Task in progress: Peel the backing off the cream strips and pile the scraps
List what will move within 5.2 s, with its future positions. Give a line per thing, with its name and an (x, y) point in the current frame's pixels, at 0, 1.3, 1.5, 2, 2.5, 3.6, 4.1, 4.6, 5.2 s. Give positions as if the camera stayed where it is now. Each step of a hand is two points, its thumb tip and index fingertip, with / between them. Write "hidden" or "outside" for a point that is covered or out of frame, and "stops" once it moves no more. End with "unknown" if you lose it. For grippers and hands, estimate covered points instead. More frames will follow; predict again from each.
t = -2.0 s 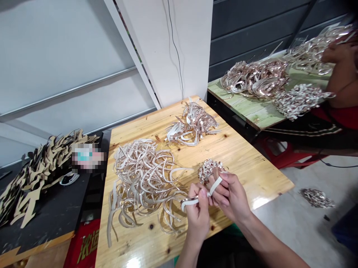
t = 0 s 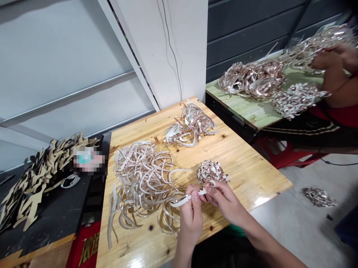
cream strip with metallic face: (187, 198) (147, 175) (144, 173) hidden hidden hidden hidden hidden hidden
white backing scrap: (210, 185) (215, 196) (216, 179) hidden hidden hidden hidden hidden hidden
right hand: (204, 183)/(210, 201) (205, 199)/(214, 212) (215, 182)/(219, 190) (224, 186)/(225, 197) (213, 184)/(221, 182) (168, 135)/(167, 133) (176, 134)/(174, 130) (174, 107)/(174, 103) unknown

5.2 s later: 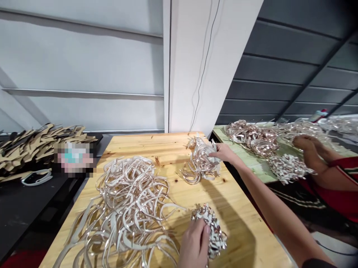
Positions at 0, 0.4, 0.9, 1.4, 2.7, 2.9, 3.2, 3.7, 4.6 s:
tangled bundle of cream and rose-gold strips: (199, 158) (200, 161) (199, 163) (199, 165) (198, 165) (201, 163) stops
cream strip with metallic face: hidden hidden hidden hidden hidden hidden (202, 233) (209, 250) (195, 264)
left hand: (207, 227)/(208, 238) (206, 226)/(206, 239) (205, 225)/(205, 238) (205, 225)/(205, 239) (205, 226)/(206, 240) (204, 226)/(208, 233) (198, 219)/(194, 209) (199, 212)/(204, 212) (203, 234)/(210, 241)

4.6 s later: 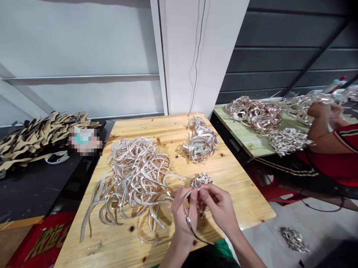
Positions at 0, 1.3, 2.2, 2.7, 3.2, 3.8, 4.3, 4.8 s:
cream strip with metallic face: (187, 208) (199, 210) (200, 208) (209, 200) (215, 225) (197, 210) (199, 210) (199, 200)
left hand: (195, 190)/(201, 194) (204, 196)/(209, 189) (211, 195)/(219, 194) (215, 204)/(204, 220) unknown
right hand: (200, 189)/(196, 194) (212, 189)/(207, 194) (216, 192)/(209, 197) (219, 218)/(218, 229) (216, 233)/(217, 239) (211, 205)/(209, 217) (207, 205)/(209, 221) (224, 192)/(226, 210)

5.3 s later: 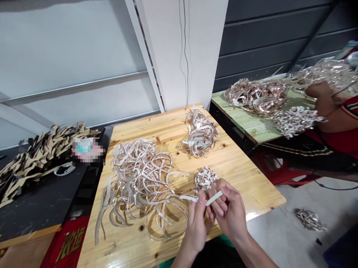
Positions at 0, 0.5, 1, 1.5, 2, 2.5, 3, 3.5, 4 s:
cream strip with metallic face: (195, 199) (197, 198) (185, 208) (188, 208) (187, 204) (192, 203) (195, 214) (195, 207) (186, 219)
left hand: (201, 195)/(211, 210) (193, 192)/(199, 209) (177, 208)/(192, 208) (198, 193)/(203, 208) (194, 192)/(202, 207) (188, 197)/(201, 206) (204, 201)/(213, 219) (199, 197)/(205, 214) (198, 199)/(202, 212)
right hand: (220, 185)/(225, 203) (238, 181)/(243, 197) (202, 195)/(206, 204) (203, 199)/(208, 213) (210, 189)/(212, 202) (225, 187)/(228, 204) (224, 186)/(231, 205) (232, 179)/(239, 189) (203, 203)/(205, 196)

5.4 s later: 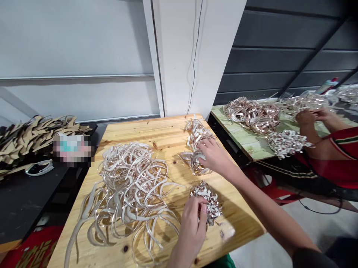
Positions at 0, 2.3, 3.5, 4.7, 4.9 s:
small bunch of curved cream strips: hidden hidden (242, 193) (235, 190) (236, 189)
cream strip with metallic face: hidden hidden hidden (253, 181) (258, 157)
left hand: (203, 205)/(208, 206) (203, 200)/(207, 205) (247, 228)/(248, 224) (241, 218)/(245, 213) (244, 221)/(246, 216)

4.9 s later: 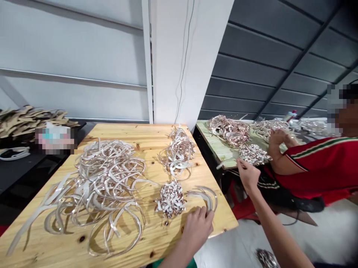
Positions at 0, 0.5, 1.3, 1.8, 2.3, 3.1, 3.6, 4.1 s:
cream strip with metallic face: (225, 164) (195, 203) (135, 221) (140, 204) (150, 216) (151, 212) (144, 214) (146, 214)
left hand: (207, 224)/(210, 219) (201, 211)/(195, 198) (134, 211)/(142, 216) (127, 217)/(117, 208) (150, 227)/(151, 237) (138, 205)/(146, 217) (134, 216)/(141, 216) (148, 205)/(154, 221)
right hand: (236, 160)/(238, 159) (211, 189)/(213, 197) (162, 202)/(159, 203) (156, 210)/(158, 225) (152, 231)/(148, 238) (169, 203)/(167, 214) (151, 212)/(152, 224) (159, 206)/(159, 223)

